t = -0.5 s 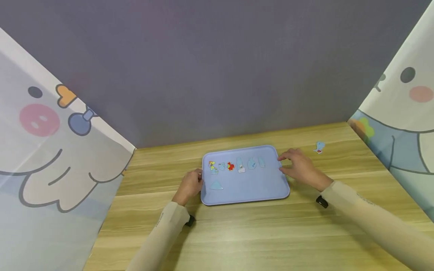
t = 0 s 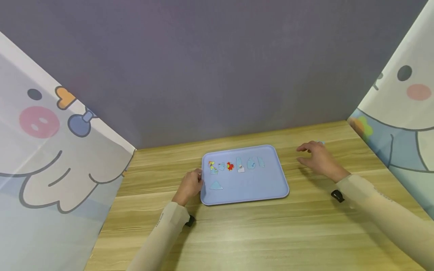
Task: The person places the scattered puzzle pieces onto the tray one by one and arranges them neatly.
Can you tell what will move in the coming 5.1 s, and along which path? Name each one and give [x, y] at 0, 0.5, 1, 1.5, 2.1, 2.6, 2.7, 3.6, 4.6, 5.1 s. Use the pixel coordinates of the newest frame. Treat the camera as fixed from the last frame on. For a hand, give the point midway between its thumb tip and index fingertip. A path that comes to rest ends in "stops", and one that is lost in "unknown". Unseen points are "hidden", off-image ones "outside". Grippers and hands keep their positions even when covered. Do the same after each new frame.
light blue puzzle piece: [321, 144] [320, 146] [319, 147] [317, 146] [316, 144] [316, 145] [316, 145] [317, 146] [318, 143] [312, 142]
right hand: [302, 157] [311, 151] [314, 149] [317, 146] [317, 145] [318, 146] [317, 146] [318, 146] [321, 145] [314, 143]

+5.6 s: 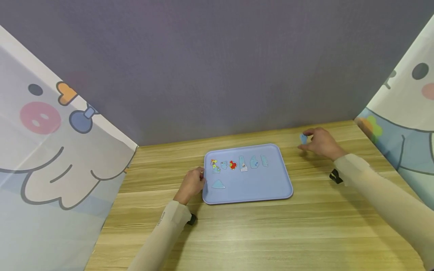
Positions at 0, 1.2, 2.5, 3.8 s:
light blue puzzle piece: [304, 139] [282, 149] [249, 165] [230, 181]
right hand: [305, 141] [283, 151] [247, 170] [228, 189]

